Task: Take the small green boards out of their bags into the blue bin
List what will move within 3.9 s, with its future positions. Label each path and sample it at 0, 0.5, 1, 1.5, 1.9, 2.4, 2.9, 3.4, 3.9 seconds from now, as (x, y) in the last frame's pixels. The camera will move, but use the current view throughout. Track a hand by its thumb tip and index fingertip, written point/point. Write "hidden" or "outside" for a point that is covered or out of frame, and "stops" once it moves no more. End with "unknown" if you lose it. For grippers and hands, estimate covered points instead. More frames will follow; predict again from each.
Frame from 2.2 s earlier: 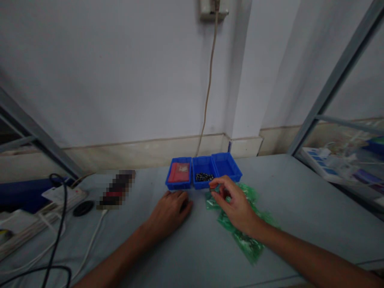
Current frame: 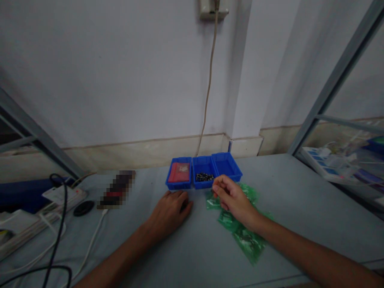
small black capacitor: (213, 186) (208, 192) (203, 199) (197, 205) (196, 203) (205, 201) (211, 186) (217, 181) (209, 193)
left hand: (191, 203)/(186, 207) (192, 203)/(187, 207) (195, 207)/(197, 208) (193, 205)/(191, 204) (192, 202)/(191, 202) (192, 204)/(189, 204) (195, 207)/(193, 208) stops
right hand: (213, 185)/(214, 189) (215, 188)/(212, 177) (214, 191)/(211, 177) (203, 212)/(201, 211) (203, 224)/(193, 211) (207, 202)/(203, 203) (211, 186)/(210, 193) (217, 178)/(218, 187) (211, 195)/(210, 193)

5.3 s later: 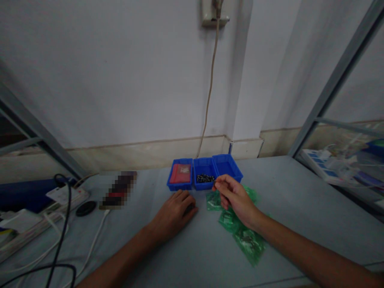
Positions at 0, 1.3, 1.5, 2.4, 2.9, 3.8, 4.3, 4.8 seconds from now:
right hand: (216, 182)/(216, 185) (218, 180)/(218, 191) (219, 180)/(221, 194) (217, 181)/(217, 188) (212, 190)/(214, 189) (216, 184)/(213, 186) (218, 183)/(215, 183) (216, 184)/(213, 182)

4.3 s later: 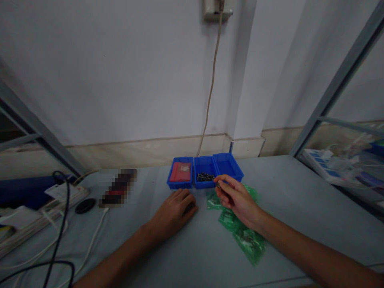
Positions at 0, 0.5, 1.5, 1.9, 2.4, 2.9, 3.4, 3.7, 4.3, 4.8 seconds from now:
small black capacitor: (217, 182) (215, 182) (213, 186) (218, 182) (219, 180) (213, 186) (208, 196) (211, 190) (218, 181) (213, 187)
right hand: (218, 181)/(215, 182) (216, 183)/(214, 180) (214, 185)/(212, 187) (219, 179)/(217, 191) (220, 178)/(221, 192) (213, 187)/(214, 187) (210, 198)/(209, 196) (211, 190)/(211, 191) (218, 179)/(223, 195) (213, 188)/(214, 189)

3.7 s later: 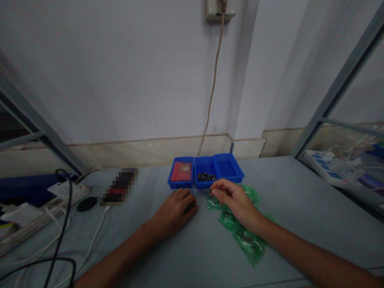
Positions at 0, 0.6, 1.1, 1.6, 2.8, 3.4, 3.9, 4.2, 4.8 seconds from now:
small black capacitor: (211, 190) (219, 181) (213, 187) (212, 193) (219, 180) (219, 179) (209, 195) (214, 185) (221, 179)
right hand: (212, 190)/(212, 191) (219, 179)/(223, 195) (214, 188)/(215, 189) (212, 194)/(213, 191) (220, 178)/(219, 190) (221, 177)/(222, 186) (209, 197)/(213, 195) (215, 183)/(216, 190) (222, 177)/(224, 192)

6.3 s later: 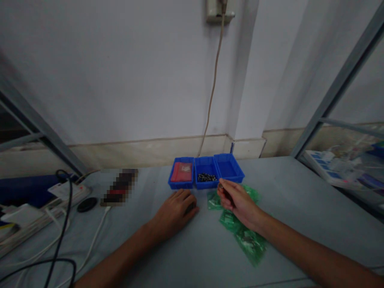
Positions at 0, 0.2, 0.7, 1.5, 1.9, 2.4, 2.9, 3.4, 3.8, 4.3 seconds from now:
small black capacitor: (219, 182) (216, 185) (209, 192) (198, 203) (198, 201) (198, 202) (207, 200) (212, 188) (217, 184) (215, 185)
left hand: (197, 209)/(195, 208) (196, 209)/(195, 208) (197, 207)/(195, 207) (193, 202)/(190, 201) (189, 199)/(185, 202) stops
right hand: (219, 179)/(221, 192) (215, 184)/(218, 188) (217, 184)/(216, 176) (207, 206)/(203, 208) (205, 223)/(195, 213) (205, 219)/(195, 208) (209, 202)/(207, 201) (213, 186)/(212, 196) (218, 181)/(217, 195) (214, 186)/(215, 185)

